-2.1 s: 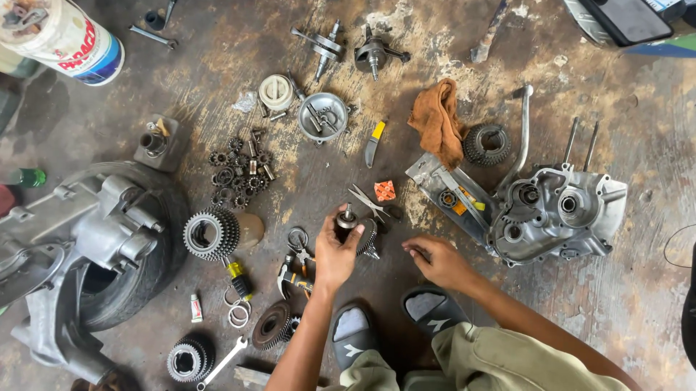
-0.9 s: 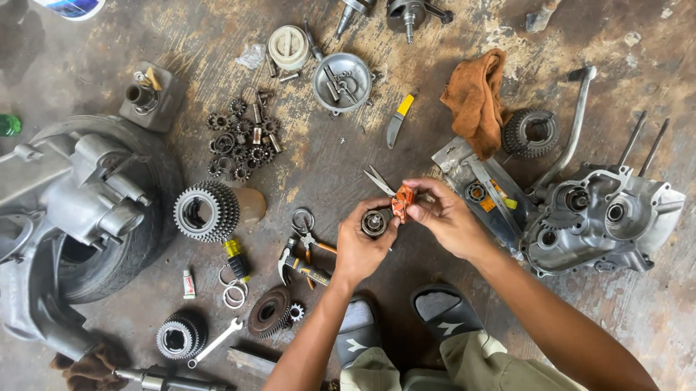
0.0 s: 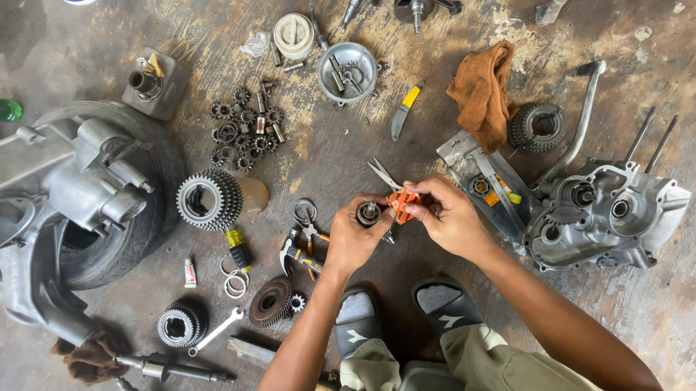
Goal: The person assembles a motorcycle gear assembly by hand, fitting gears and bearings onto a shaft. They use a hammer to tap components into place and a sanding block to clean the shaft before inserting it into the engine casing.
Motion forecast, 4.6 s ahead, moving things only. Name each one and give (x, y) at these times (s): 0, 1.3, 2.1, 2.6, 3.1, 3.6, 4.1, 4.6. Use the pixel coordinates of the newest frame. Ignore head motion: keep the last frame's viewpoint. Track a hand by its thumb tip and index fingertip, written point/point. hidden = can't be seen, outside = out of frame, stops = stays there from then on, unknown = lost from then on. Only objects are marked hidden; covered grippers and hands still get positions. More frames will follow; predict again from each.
short steel gear shaft with bearing collar: (369, 213) (355, 213) (358, 213) (362, 212) (338, 207) (350, 215) (363, 227) (371, 239)
small orange cardboard box: (403, 204) (399, 207) (406, 199) (398, 195) (404, 174) (419, 165) stops
small silver ball bearing: hidden hidden hidden hidden (366, 202) (379, 209) (402, 228) (382, 240)
left hand: (392, 216)/(387, 206) (384, 219)/(375, 204) (381, 211)/(376, 200) (384, 204)/(383, 195) (361, 204)/(354, 202) (375, 214)/(367, 208) (331, 233)/(365, 200) (340, 251)/(370, 205)
right hand: (408, 204)/(410, 189) (412, 196)/(405, 183) (424, 191)/(417, 177) (409, 190)/(397, 170) (415, 164)/(406, 150) (415, 186)/(415, 155) (399, 243)/(399, 206) (376, 257)/(379, 222)

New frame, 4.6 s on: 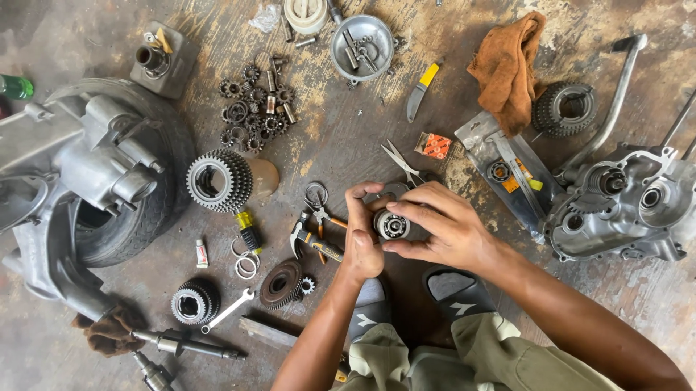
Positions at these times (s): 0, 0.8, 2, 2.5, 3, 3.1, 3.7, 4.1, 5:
short steel gear shaft with bearing collar: (382, 223) (394, 219) (397, 224) (395, 225) (396, 225) (396, 224) (392, 228) (404, 218) (408, 219)
small silver ball bearing: (394, 224) (408, 215) (414, 217) (412, 217) (412, 217) (412, 217) (431, 212) (430, 198) (439, 211)
left hand: (350, 235)/(381, 187) (398, 245)/(387, 196) (399, 241)/(387, 215) (400, 237)/(388, 214) (404, 238)/(387, 211) (404, 236)/(387, 211) (397, 240)/(379, 211) (415, 231)/(396, 202) (417, 235)/(394, 219)
right hand: (387, 241)/(391, 205) (417, 231)/(406, 195) (422, 233)/(415, 199) (419, 235)/(413, 199) (419, 234)/(413, 198) (420, 233)/(414, 198) (436, 228)/(427, 191) (444, 196)/(416, 179) (422, 237)/(413, 205)

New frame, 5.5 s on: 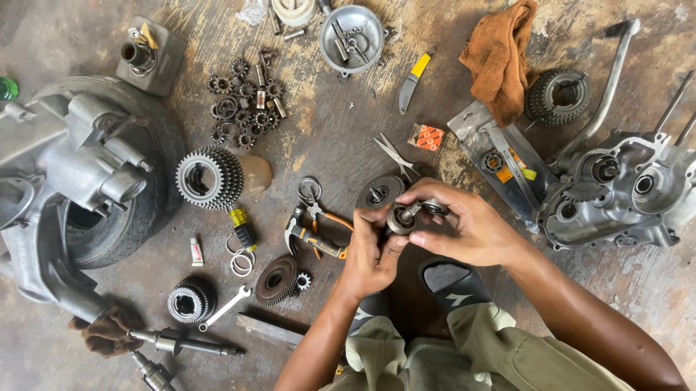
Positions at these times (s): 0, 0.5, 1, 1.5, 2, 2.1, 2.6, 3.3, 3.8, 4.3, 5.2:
short steel gear shaft with bearing collar: (402, 218) (366, 195) (358, 190) (364, 193) (374, 193) (356, 189) (336, 199) (264, 295) (268, 289) (274, 284) (273, 284)
small silver ball bearing: (434, 209) (439, 173) (434, 162) (426, 167) (421, 170) (423, 169) (407, 185) (308, 250) (299, 272) (307, 265) (307, 266)
left hand: (403, 233)/(386, 215) (355, 200)/(362, 199) (360, 195)/(353, 193) (369, 201)/(356, 195) (370, 203)/(365, 190) (356, 197)/(353, 179) (341, 207)/(338, 196) (275, 276)/(276, 289) (287, 272)/(276, 277) (294, 266)/(281, 272) (292, 267)/(280, 274)
right hand: (418, 240)/(404, 203) (448, 186)/(418, 149) (428, 174)/(429, 149) (421, 179)/(427, 155) (417, 188)/(426, 148) (421, 185)/(424, 151) (404, 202)/(399, 172) (316, 262)/(315, 250) (309, 281)/(304, 275) (315, 271)/(312, 268) (317, 273)/(313, 270)

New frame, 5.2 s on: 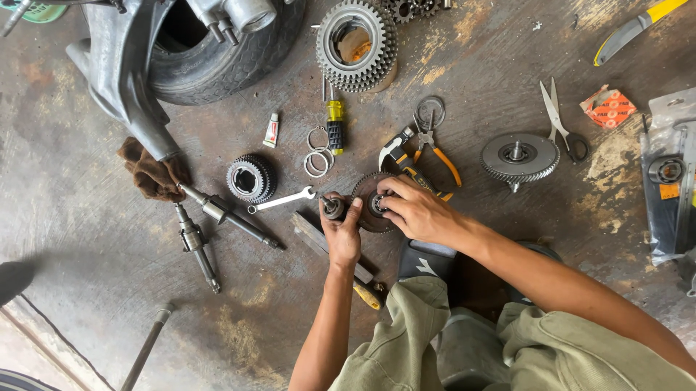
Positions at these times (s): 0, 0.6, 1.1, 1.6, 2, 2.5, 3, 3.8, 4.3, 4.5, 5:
short steel gear shaft with bearing collar: (334, 207) (336, 207) (336, 208) (336, 208) (336, 209) (332, 208) (331, 207) (330, 207) (303, 201) (311, 201) (325, 191)
small silver ball bearing: (380, 203) (383, 204) (381, 205) (383, 204) (382, 206) (384, 207) (380, 208) (399, 192) (426, 163) (420, 170) (414, 187)
large flat rusty brown gear: (376, 202) (380, 202) (380, 204) (380, 203) (380, 204) (378, 205) (375, 205) (376, 205) (351, 194) stops
left hand: (360, 198)/(345, 200) (366, 200)/(349, 200) (367, 200)/(351, 201) (366, 200)/(351, 201) (366, 201)/(350, 202) (357, 199)/(344, 200) (353, 199)/(340, 198) (360, 200)/(343, 199) (325, 192)/(311, 194) (334, 192)/(320, 194) (339, 191)/(321, 183)
right hand: (388, 214)/(385, 209) (389, 216)/(387, 211) (390, 217)/(388, 211) (388, 217)/(388, 211) (390, 218)/(389, 209) (390, 217)/(386, 205) (387, 220)/(384, 209) (401, 208)/(393, 177) (432, 170)/(422, 147) (428, 174)/(416, 155) (418, 191)/(403, 177)

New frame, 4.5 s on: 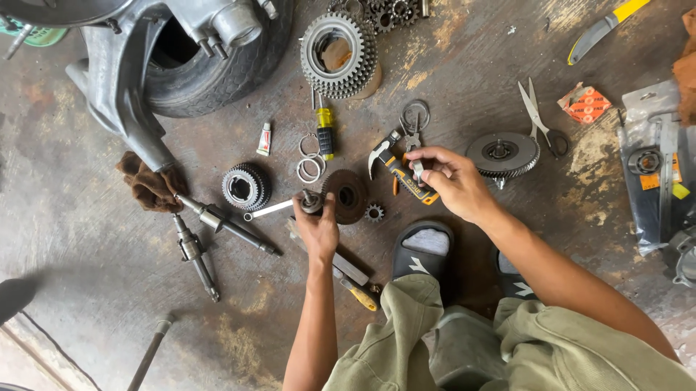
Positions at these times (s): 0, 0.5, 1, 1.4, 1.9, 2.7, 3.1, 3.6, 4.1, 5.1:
short steel gear shaft with bearing collar: (311, 202) (325, 192) (448, 176) (496, 165) (491, 152) (494, 168) (503, 177) (502, 183) (502, 181) outside
small silver ball bearing: (418, 171) (412, 187) (478, 188) (529, 205) (523, 183) (549, 171) stops
left hand: (334, 193)/(320, 196) (339, 192)/(321, 185) (459, 191)/(446, 158) (507, 177)/(511, 143) (483, 147)/(492, 127) (487, 150)/(490, 122) (482, 165)/(469, 146) (467, 163)/(484, 167) (483, 152)/(479, 179) outside
right hand: (426, 175)/(413, 156) (416, 191)/(401, 178) (479, 179)/(466, 174) (513, 216)/(517, 191) (509, 191)/(526, 172) (510, 189)/(508, 187) (516, 195)/(526, 182) (516, 192)/(527, 176) (519, 193)/(521, 174) outside

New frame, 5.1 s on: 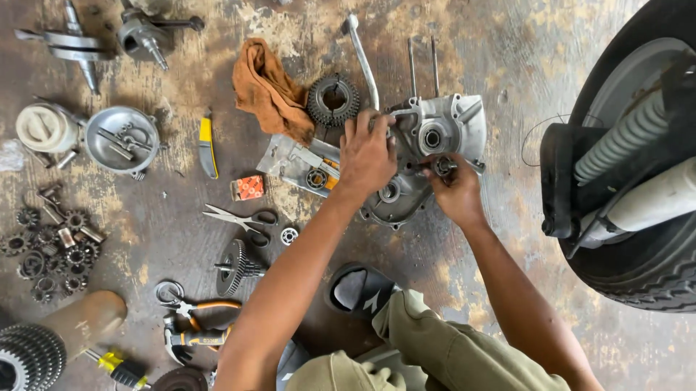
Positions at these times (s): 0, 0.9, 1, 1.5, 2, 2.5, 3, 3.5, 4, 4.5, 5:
short steel gear shaft with bearing collar: (443, 167) (418, 168) (418, 167) (420, 167) (433, 166) (426, 168) (430, 169) (428, 169) (434, 158) (432, 159) (428, 161)
left hand: (390, 142)/(391, 124) (381, 145)/(381, 129) (381, 145)/(381, 130) (381, 145)/(379, 130) (381, 144)/(381, 131) (380, 141)/(380, 129) (383, 143)/(382, 129) (384, 144)/(383, 130) (383, 144)/(385, 134) (397, 165)/(399, 149) (402, 165)/(400, 158)
right hand: (422, 174)/(429, 161) (427, 170)/(423, 161) (425, 169)/(422, 162) (424, 163)/(438, 171) (436, 170)/(430, 155) (411, 176)/(432, 167) (415, 171)/(437, 171) (424, 171)/(431, 167) (442, 151)/(451, 161) (460, 147)/(457, 166) (452, 149)/(453, 168)

